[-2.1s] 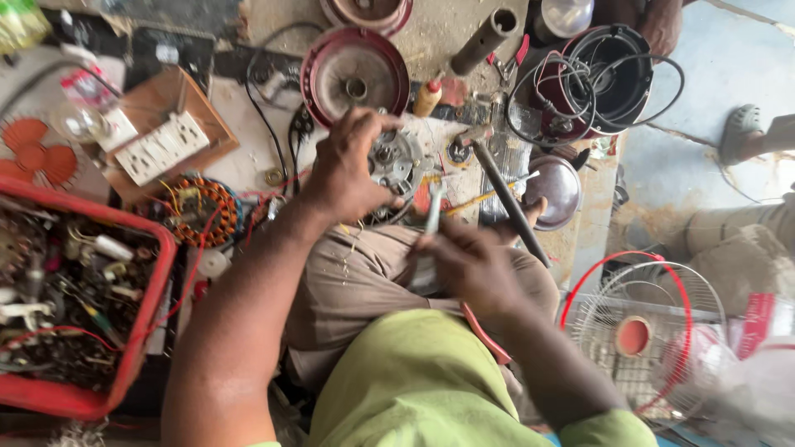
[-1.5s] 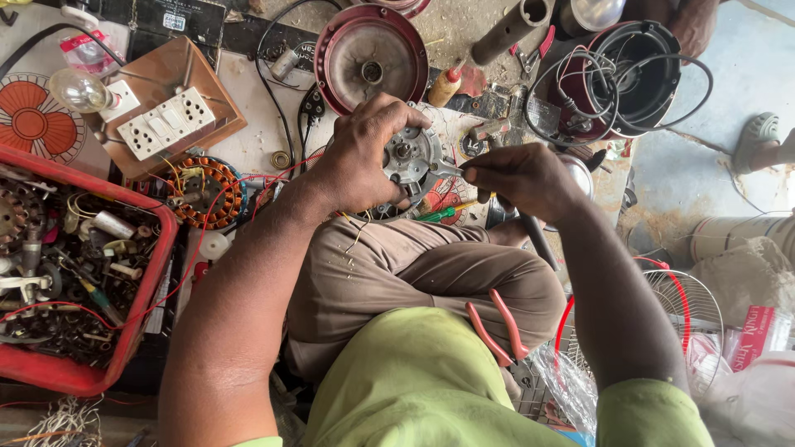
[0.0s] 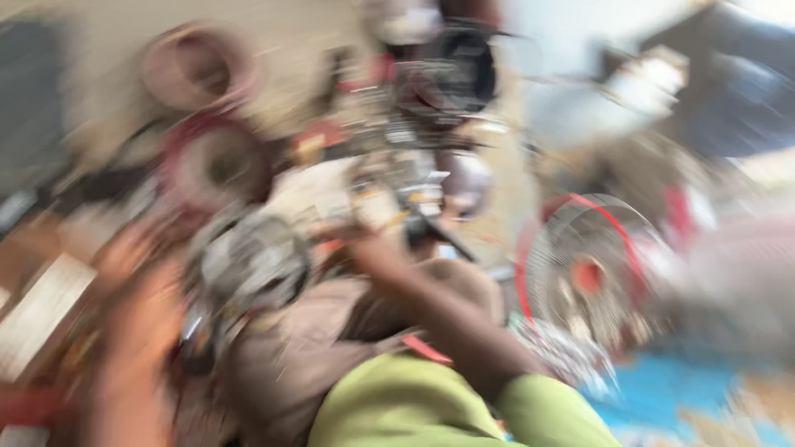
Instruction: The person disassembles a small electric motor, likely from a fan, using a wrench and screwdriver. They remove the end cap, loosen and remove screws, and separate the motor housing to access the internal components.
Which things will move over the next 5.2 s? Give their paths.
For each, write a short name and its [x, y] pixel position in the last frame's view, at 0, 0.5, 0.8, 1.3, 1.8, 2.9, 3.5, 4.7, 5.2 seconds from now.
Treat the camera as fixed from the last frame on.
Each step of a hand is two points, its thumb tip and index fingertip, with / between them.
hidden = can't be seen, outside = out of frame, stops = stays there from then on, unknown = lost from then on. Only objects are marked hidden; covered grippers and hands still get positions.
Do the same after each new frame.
silver electric motor: [255, 261] [246, 280] [266, 282] [259, 248] [289, 243] stops
steel wrench: hidden [286, 255] hidden hidden hidden [365, 193] [337, 186] [305, 207] [330, 180]
left hand: [180, 243]/[175, 212] [241, 244]/[210, 217] [264, 276]/[225, 240] [258, 278]/[237, 227] [326, 286]/[221, 221] [324, 249]/[224, 218] [327, 248]/[223, 218] [346, 259]/[227, 217] [346, 263]/[227, 220]
right hand: [326, 237]/[308, 234] [278, 251]/[279, 280] [267, 298]/[271, 252] [278, 304]/[279, 235] [329, 279]/[304, 209] [376, 196]/[368, 141] [345, 158]/[332, 115] [317, 211]/[291, 163] [319, 193]/[325, 201]

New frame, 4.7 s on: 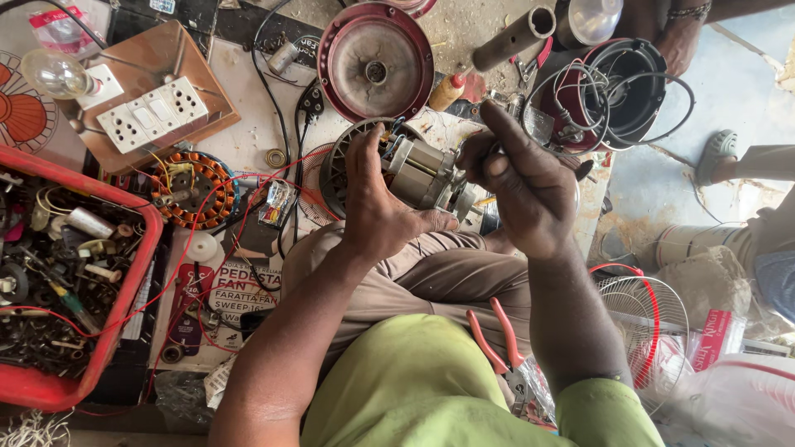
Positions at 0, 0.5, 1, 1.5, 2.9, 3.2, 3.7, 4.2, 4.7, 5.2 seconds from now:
silver electric motor: [422, 174] [422, 177] [420, 176] [413, 175] [418, 176] [414, 174] [406, 172] [417, 178] [407, 173] [414, 177]
steel wrench: [482, 158] [506, 144] [516, 146] [465, 158] [466, 162] [505, 138] [447, 178] [521, 120] [448, 178] [464, 158]
right hand: [495, 168]/[492, 110] [489, 151]/[486, 160] [530, 135]/[545, 81] [453, 172]/[461, 117] [485, 114]/[481, 103] [512, 138]/[528, 93] [441, 189]/[431, 146] [544, 101]/[543, 90] [440, 185]/[431, 140] [488, 109]/[484, 108]

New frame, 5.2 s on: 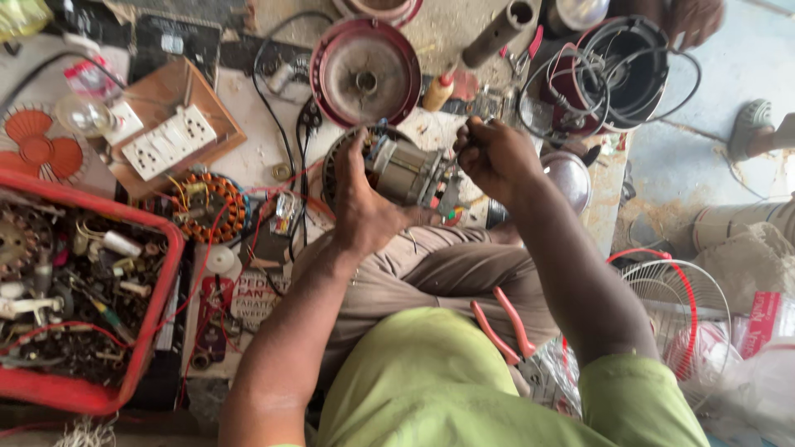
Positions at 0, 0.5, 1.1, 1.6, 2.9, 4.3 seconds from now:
steel wrench: [457, 151] [441, 154] [496, 122] [421, 190] [495, 115] [493, 114]
right hand: [475, 102]/[471, 101] [432, 167]/[422, 114] [507, 119]/[505, 120] [440, 188]/[417, 178] [500, 103]/[517, 65] [509, 100]/[527, 52]

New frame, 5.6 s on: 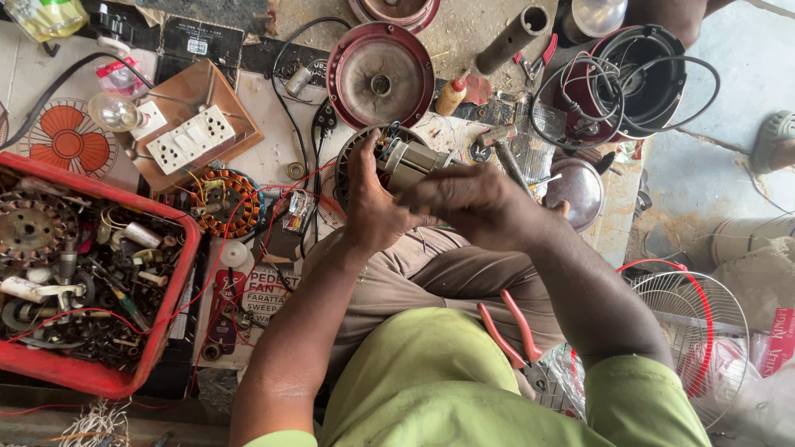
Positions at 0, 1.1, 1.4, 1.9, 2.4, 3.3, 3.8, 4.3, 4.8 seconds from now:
steel wrench: hidden [464, 159] [476, 132] [477, 137] [479, 141] [489, 129] [485, 132] [482, 134] [475, 137]
left hand: [438, 202]/[373, 126] [441, 224]/[373, 132] [442, 220]/[373, 131] [435, 211]/[370, 132] [441, 224]/[371, 133] stops
right hand: [427, 213]/[407, 203] [483, 123]/[481, 102] [475, 146]/[486, 89] [417, 217]/[397, 200] [488, 128]/[506, 74] [513, 104]/[535, 64] [434, 189]/[414, 153] [487, 114]/[494, 103] [432, 186]/[410, 161]

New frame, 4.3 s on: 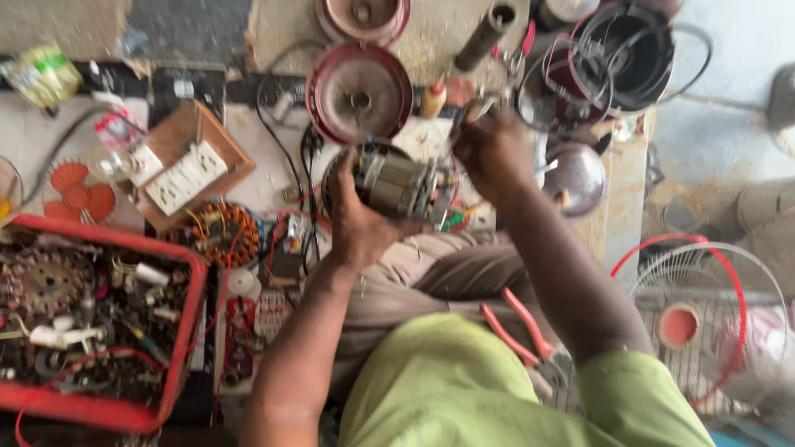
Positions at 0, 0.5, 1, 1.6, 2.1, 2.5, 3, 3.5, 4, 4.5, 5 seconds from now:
steel wrench: [465, 134] [459, 138] [453, 142] [421, 201] [453, 144] [431, 160] [441, 150] [436, 158] [433, 167] [430, 177] [427, 187]
left hand: [433, 230]/[355, 143] [429, 227]/[351, 151] [432, 228]/[351, 145] [431, 225]/[353, 147] [433, 228]/[352, 146] [432, 227]/[351, 148] [431, 228]/[354, 149] [432, 224]/[352, 147] [432, 222]/[352, 147] [436, 222]/[352, 142] [456, 220]/[360, 149]
right hand: [467, 113]/[473, 102] [412, 195]/[385, 174] [451, 114]/[454, 97] [414, 174]/[394, 150] [455, 112]/[454, 107] [424, 165]/[411, 129] [450, 139]/[449, 96] [432, 166]/[427, 111] [420, 219]/[391, 214] [421, 197]/[408, 189] [432, 172]/[422, 154]

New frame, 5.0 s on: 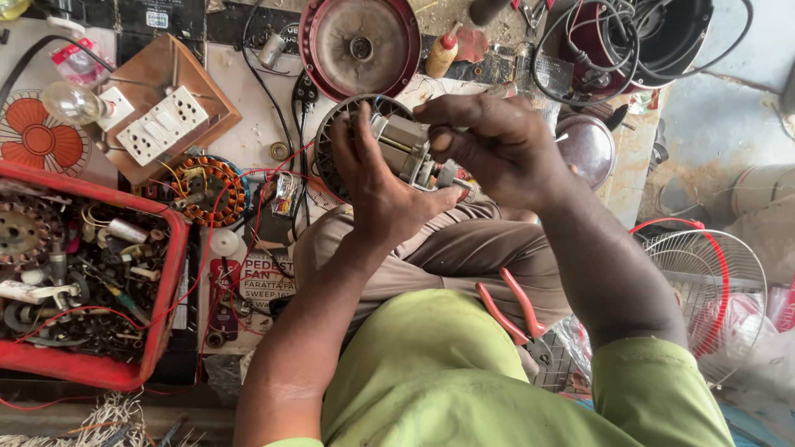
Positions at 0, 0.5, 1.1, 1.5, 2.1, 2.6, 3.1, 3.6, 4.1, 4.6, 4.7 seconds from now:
steel wrench: [434, 155] [433, 141] [432, 124] [432, 113] [482, 93] [426, 126] [436, 103] [454, 102] [433, 127] [421, 120] [418, 118]
left hand: [458, 191]/[360, 106] [441, 170]/[337, 105] [431, 171]/[336, 111] [455, 195]/[339, 113] [451, 195]/[340, 115] [453, 195]/[344, 112] [449, 193]/[344, 112] [450, 196]/[342, 112] [454, 192]/[344, 107] [448, 177]/[349, 105] [455, 187]/[348, 104]
right hand: [440, 139]/[430, 117] [411, 216]/[379, 212] [413, 222]/[377, 215] [422, 114]/[414, 67] [500, 54]/outside [418, 133]/[406, 89] [421, 111]/[411, 63] [455, 80]/[454, 50] [427, 135]/[415, 104] [413, 200]/[374, 185] [419, 139]/[395, 99]

